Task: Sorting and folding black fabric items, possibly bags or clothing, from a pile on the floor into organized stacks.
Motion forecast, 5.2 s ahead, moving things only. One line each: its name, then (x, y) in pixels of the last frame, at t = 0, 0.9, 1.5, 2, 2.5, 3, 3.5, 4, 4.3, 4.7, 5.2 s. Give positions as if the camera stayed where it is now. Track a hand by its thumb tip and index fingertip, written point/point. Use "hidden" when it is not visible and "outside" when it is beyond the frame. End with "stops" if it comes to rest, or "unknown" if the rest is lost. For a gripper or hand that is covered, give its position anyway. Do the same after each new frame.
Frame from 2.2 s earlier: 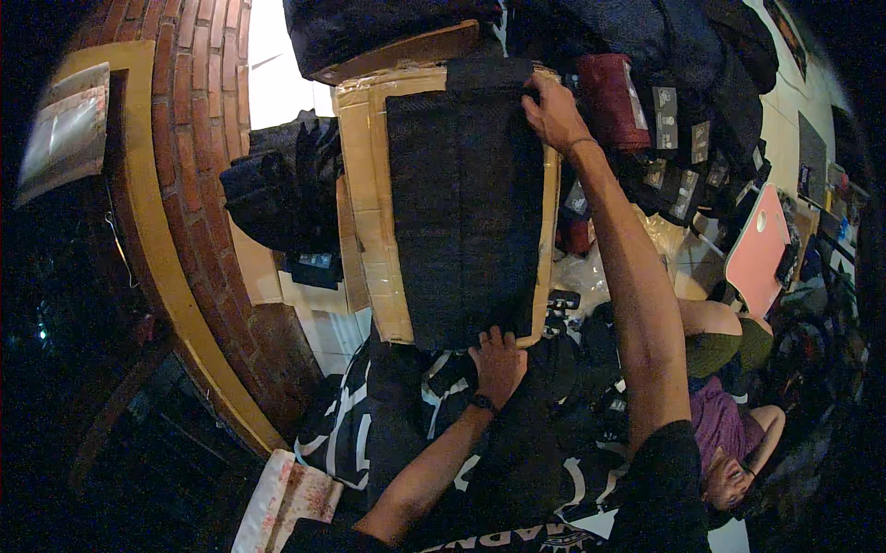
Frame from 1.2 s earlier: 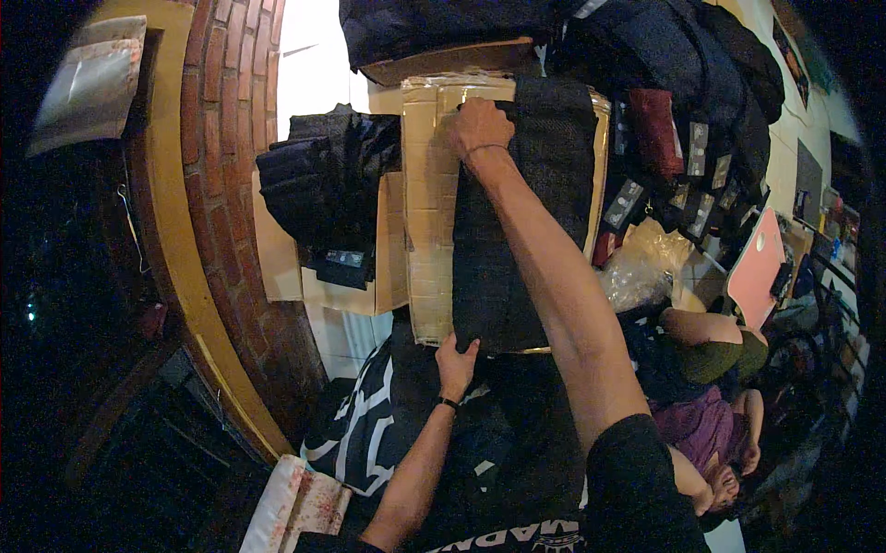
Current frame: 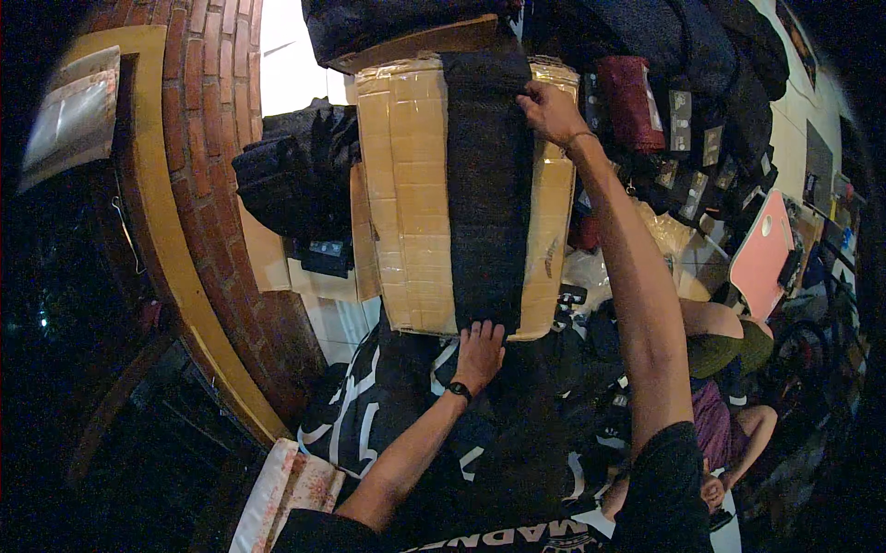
black folded trousers: (489, 191) (483, 197) (479, 200) (490, 221) (503, 261) (494, 262) (476, 257) (469, 227) (484, 208) (475, 202) (461, 229)
left hand: (502, 350)/(497, 330) (466, 322)/(453, 323) (460, 333)/(465, 322) (454, 325)/(453, 319) (450, 316)/(446, 309) (460, 311)/(450, 294) (449, 308)/(442, 300) (445, 126)/(423, 111) (459, 73)/(437, 59) (434, 59)/(423, 61) (448, 263)/(436, 252)
right hand: (518, 99)/(524, 96) (518, 299)/(526, 293) (493, 324)/(506, 307) (495, 322)/(513, 293) (503, 324)/(514, 304) (488, 324)/(496, 314) (491, 325)/(493, 313) (491, 324)/(494, 310) (502, 330)/(502, 312) (514, 319)/(507, 301) (496, 306)/(501, 297)

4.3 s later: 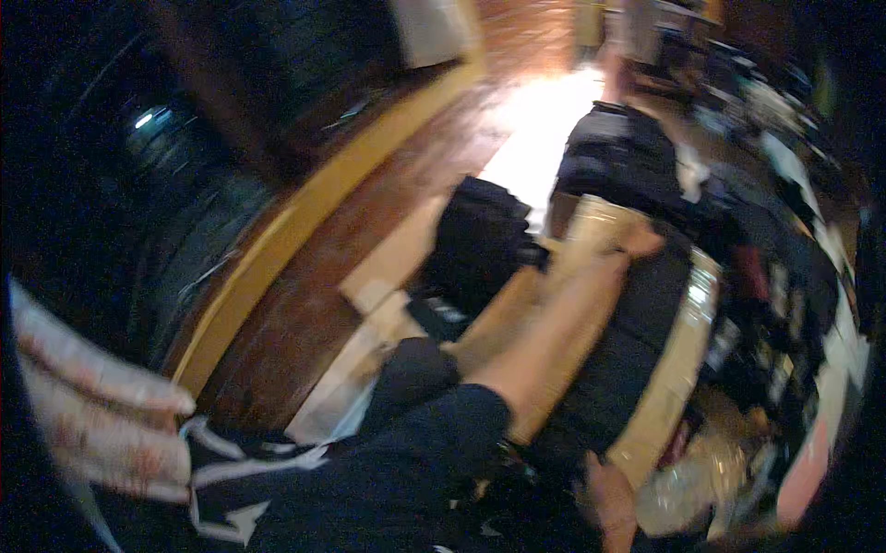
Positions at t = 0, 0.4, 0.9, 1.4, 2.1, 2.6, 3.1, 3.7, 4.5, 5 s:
black folded trousers: (626, 339) (621, 329) (614, 331) (607, 336) (606, 338) (606, 344) (607, 339) stops
left hand: (644, 236)/(631, 226) (635, 217)/(626, 218) (591, 355)/(582, 343) (535, 396)/(532, 384) (532, 436)/(551, 420) (528, 433)/(543, 427) (532, 427)/(540, 423) (529, 416)/(537, 413) (538, 412)/(549, 407) (533, 415)/(540, 408)
right hand: (577, 484)/(588, 461) (602, 469)/(601, 448) (592, 444)/(599, 439) (579, 443)/(583, 432) (580, 435)/(580, 428) (555, 447)/(563, 430) (559, 446)/(561, 440) (570, 432)/(574, 427) (572, 433)/(573, 427) (581, 420)/(586, 416)

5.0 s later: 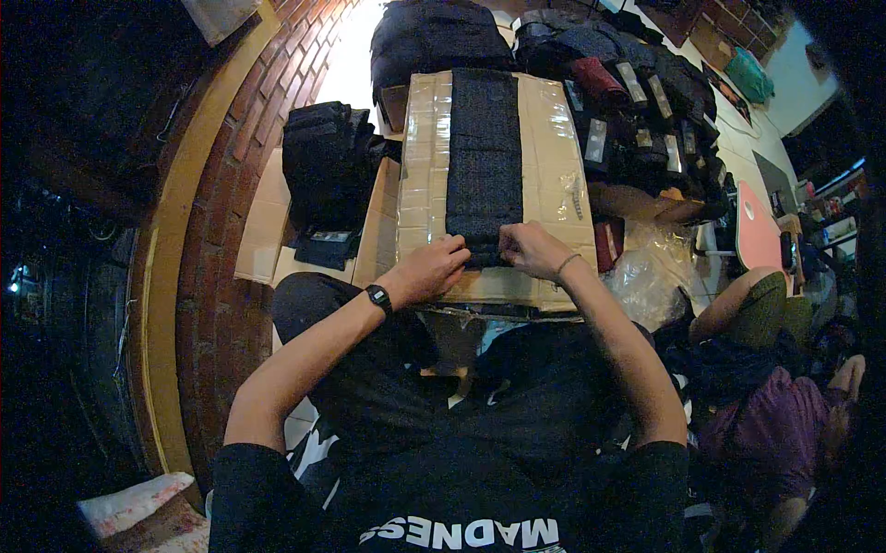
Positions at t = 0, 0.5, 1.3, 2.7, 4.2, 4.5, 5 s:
left hand: (461, 271)/(464, 261) (460, 270)/(464, 258) (460, 256)/(472, 242) (461, 254)/(470, 239) (466, 251)/(474, 229) (464, 247)/(470, 227) (473, 251)/(472, 227)
right hand: (508, 254)/(509, 248) (508, 256)/(507, 250) (503, 246)/(497, 237) (502, 249)/(493, 241) (502, 245)/(494, 236) (491, 243)/(484, 229) (495, 250)/(489, 226)

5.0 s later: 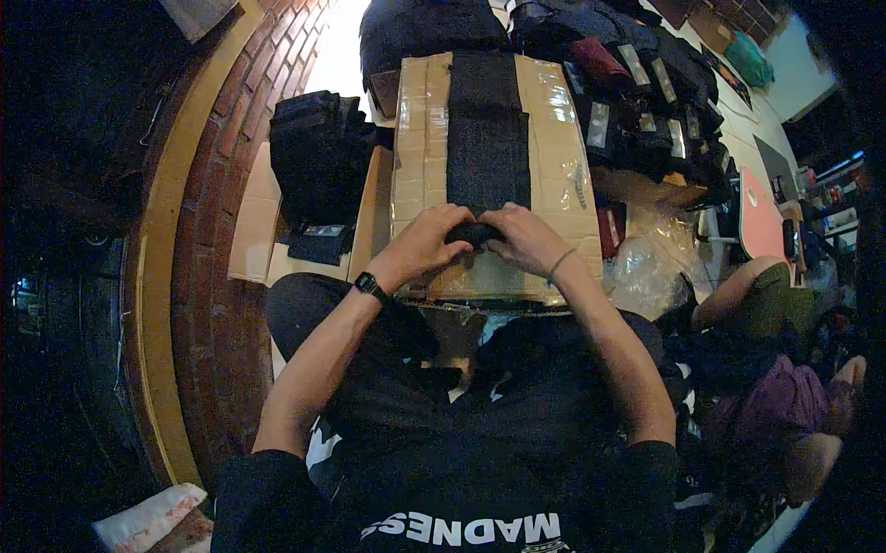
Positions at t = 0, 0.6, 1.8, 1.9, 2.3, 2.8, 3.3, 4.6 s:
black folded trousers: (487, 158) (487, 160) (490, 172) (486, 176) (495, 177) (479, 175) (471, 184) (502, 165)
left hand: (470, 245)/(469, 220) (463, 244)/(465, 224) (455, 252)/(462, 233) (454, 260)/(464, 237) (466, 255)/(472, 235) (459, 261)/(467, 237) (451, 278)/(447, 259) (403, 193)/(405, 189)
right hand: (493, 242)/(487, 217) (497, 246)/(493, 222) (495, 250)/(492, 235) (494, 259)/(490, 238) (496, 269)/(494, 242) (501, 246)/(496, 236) (482, 265)/(480, 244) (498, 221)/(504, 182)

